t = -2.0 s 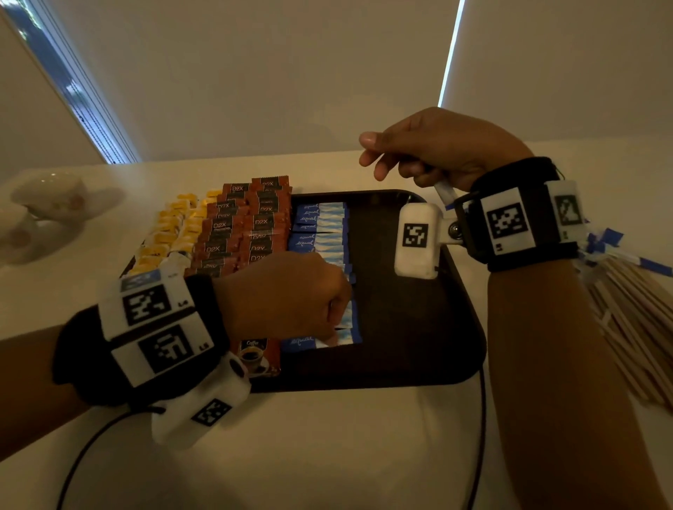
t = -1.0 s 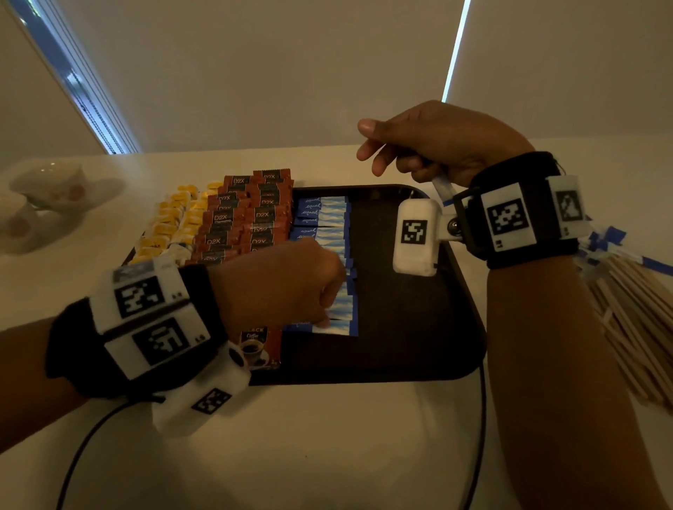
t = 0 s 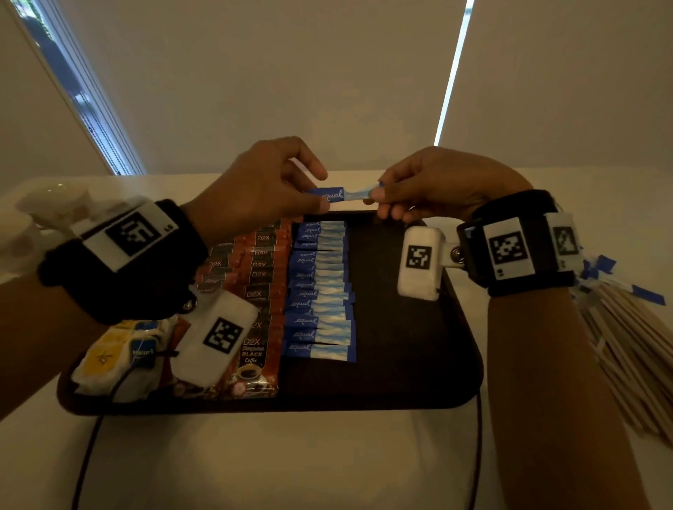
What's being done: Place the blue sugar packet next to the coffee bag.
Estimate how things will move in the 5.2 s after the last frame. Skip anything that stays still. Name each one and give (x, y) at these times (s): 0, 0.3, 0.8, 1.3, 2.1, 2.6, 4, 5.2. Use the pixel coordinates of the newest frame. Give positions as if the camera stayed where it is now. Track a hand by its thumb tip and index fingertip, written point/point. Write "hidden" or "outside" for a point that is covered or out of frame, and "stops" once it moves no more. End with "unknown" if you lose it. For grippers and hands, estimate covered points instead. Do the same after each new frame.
blue sugar packet: (345, 195) (340, 203) (337, 336) (335, 365) (319, 368) stops
left hand: (330, 201)/(322, 178) (354, 206)/(345, 185) (345, 342)/(342, 324) (346, 365)/(344, 345) (339, 319)/(339, 299) unknown
right hand: (371, 196)/(368, 202) (353, 204)/(354, 214) (371, 159)/(374, 191) (365, 162)/(369, 192) (361, 177)/(366, 196) unknown

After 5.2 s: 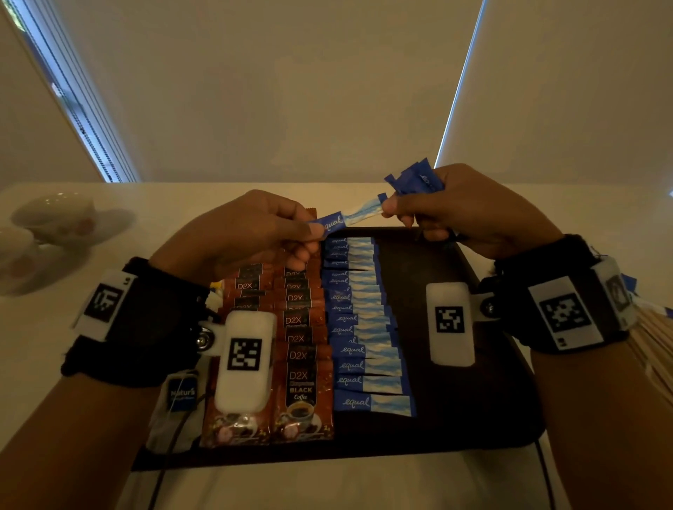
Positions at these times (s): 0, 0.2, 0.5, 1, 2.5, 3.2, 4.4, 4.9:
bunch of blue sugar packets: (420, 186) (420, 185) (413, 188) (435, 192) (455, 206) (438, 208) (458, 205) (459, 204)
blue sugar packet: (350, 217) (350, 227) (344, 234) (368, 248) (386, 416) stops
blue sugar packet: hidden hidden hidden hidden hidden (393, 226) (394, 266) (392, 304)
left hand: (321, 230)/(322, 241) (331, 214)/(330, 231) (354, 231)/(346, 249) (375, 234)/(372, 236) (411, 371)/(401, 354) (395, 223)/(397, 212) (409, 264)/(404, 266) (400, 314)/(395, 308)
right hand: (382, 205)/(395, 213) (383, 208)/(398, 215) (377, 215)/(392, 220) (398, 217)/(416, 227) (424, 162)/(415, 217) (402, 221)/(405, 243) (426, 238)/(420, 240) (425, 228)/(419, 241)

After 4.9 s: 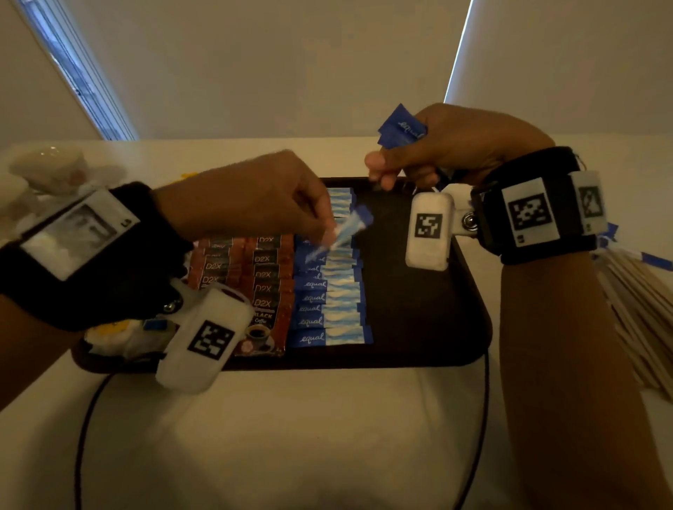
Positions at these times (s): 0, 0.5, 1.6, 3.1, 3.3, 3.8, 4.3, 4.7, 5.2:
bunch of blue sugar packets: (406, 134) (413, 129) (408, 136) (474, 111) (470, 112) (440, 123) hidden hidden hidden
blue sugar packet: (339, 233) (334, 347) stops
blue sugar packet: hidden hidden (379, 146) (326, 201) (326, 206) stops
blue sugar packet: hidden hidden hidden (429, 136) (425, 139) (397, 154) (373, 153) (358, 159) (359, 161)
left hand: (343, 242)/(341, 238) (349, 338)/(346, 337) (349, 146)/(346, 153) (326, 197)/(325, 200) (326, 208)/(324, 207) (372, 105)/(368, 134) (364, 156)/(360, 148) (368, 145)/(366, 150) (367, 155)/(365, 155)
right hand: (369, 158)/(372, 176) (373, 143)/(377, 168) (370, 140)/(370, 174) (427, 117)/(424, 130) (422, 118)/(417, 131) (397, 137)/(396, 143) (393, 134)/(391, 149) (383, 153)/(381, 148) (378, 152)/(382, 149)

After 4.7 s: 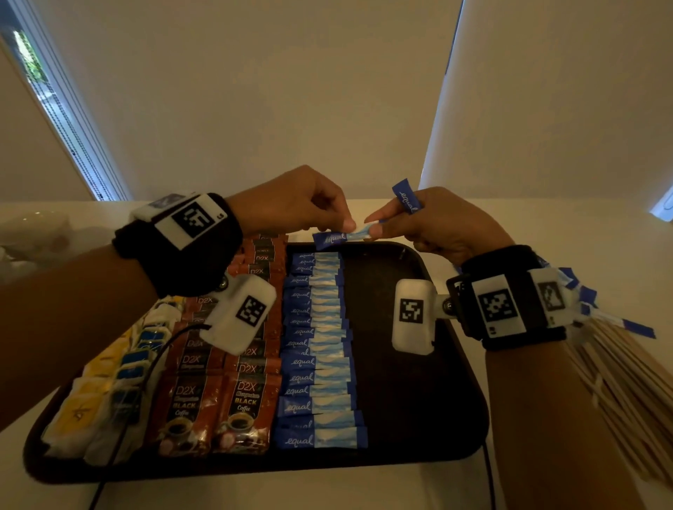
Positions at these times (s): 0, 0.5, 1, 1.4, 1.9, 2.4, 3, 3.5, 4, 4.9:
blue sugar packet: (346, 237) (347, 237) (319, 248) (319, 259) (315, 259) (315, 259) (315, 259) hidden hidden hidden
blue sugar packet: (411, 203) (408, 204) (417, 218) (412, 226) (382, 233) (362, 231) (351, 233) (311, 285) (310, 284) (317, 291)
left hand: (355, 224)/(353, 227) (354, 231)/(352, 231) (327, 244)/(322, 242) (320, 257)/(321, 253) (370, 203)/(363, 219) (351, 232)/(349, 232) (359, 230)/(359, 225) (319, 283)/(317, 280) (318, 280)/(316, 275) (336, 233)/(337, 227)
right hand: (370, 231)/(367, 225) (365, 229)/(369, 227) (401, 187)/(399, 206) (401, 216)/(393, 220) (381, 227)/(376, 225) (376, 226)/(375, 226) (367, 225)/(370, 225) (370, 220)/(369, 224) (370, 217)/(369, 223) (457, 219)/(476, 218)

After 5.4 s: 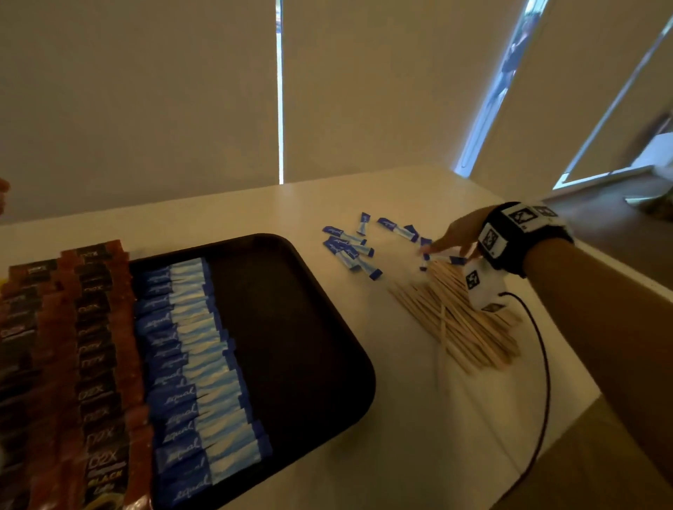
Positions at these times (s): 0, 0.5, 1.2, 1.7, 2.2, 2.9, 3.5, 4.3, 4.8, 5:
bunch of blue sugar packets: (370, 242) hidden hidden hidden (317, 187) (189, 249) (203, 243) (240, 228) (240, 235) (236, 239)
blue sugar packet: hidden hidden hidden hidden hidden (132, 250) (134, 272) (184, 348) stops

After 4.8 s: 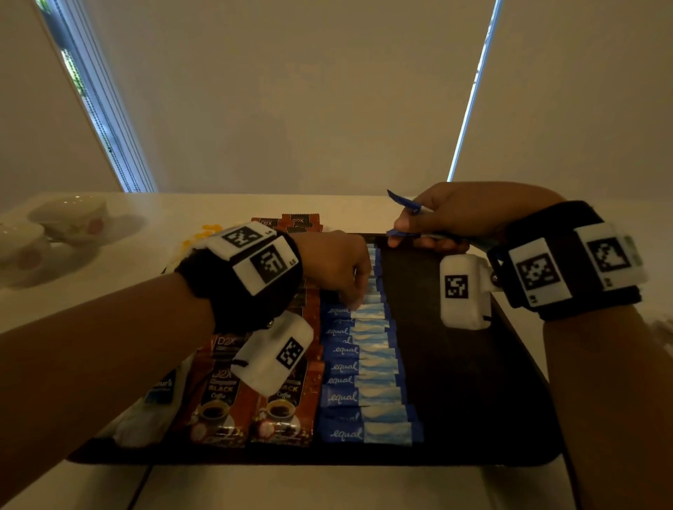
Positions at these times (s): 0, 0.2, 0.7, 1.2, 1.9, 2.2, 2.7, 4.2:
bunch of blue sugar packets: (430, 220) (424, 224) (398, 232) (395, 230) (395, 229) (395, 223) (398, 223) (463, 238)
blue sugar packet: hidden (404, 239) (355, 229) (341, 246) (355, 277) (360, 322) (358, 327) hidden
left hand: (366, 302)/(363, 298) (376, 242)/(377, 237) (343, 228)/(345, 221) (343, 230)/(347, 229) (359, 278)/(356, 278) (374, 315)/(371, 313) (363, 299)/(363, 295) (361, 291)/(362, 292)
right hand: (390, 221)/(389, 245) (388, 226)/(384, 242) (356, 229)/(343, 234) (354, 240)/(360, 248) (362, 240)/(366, 250) (362, 230)/(370, 243) (367, 228)/(373, 246) (376, 200)/(380, 225)

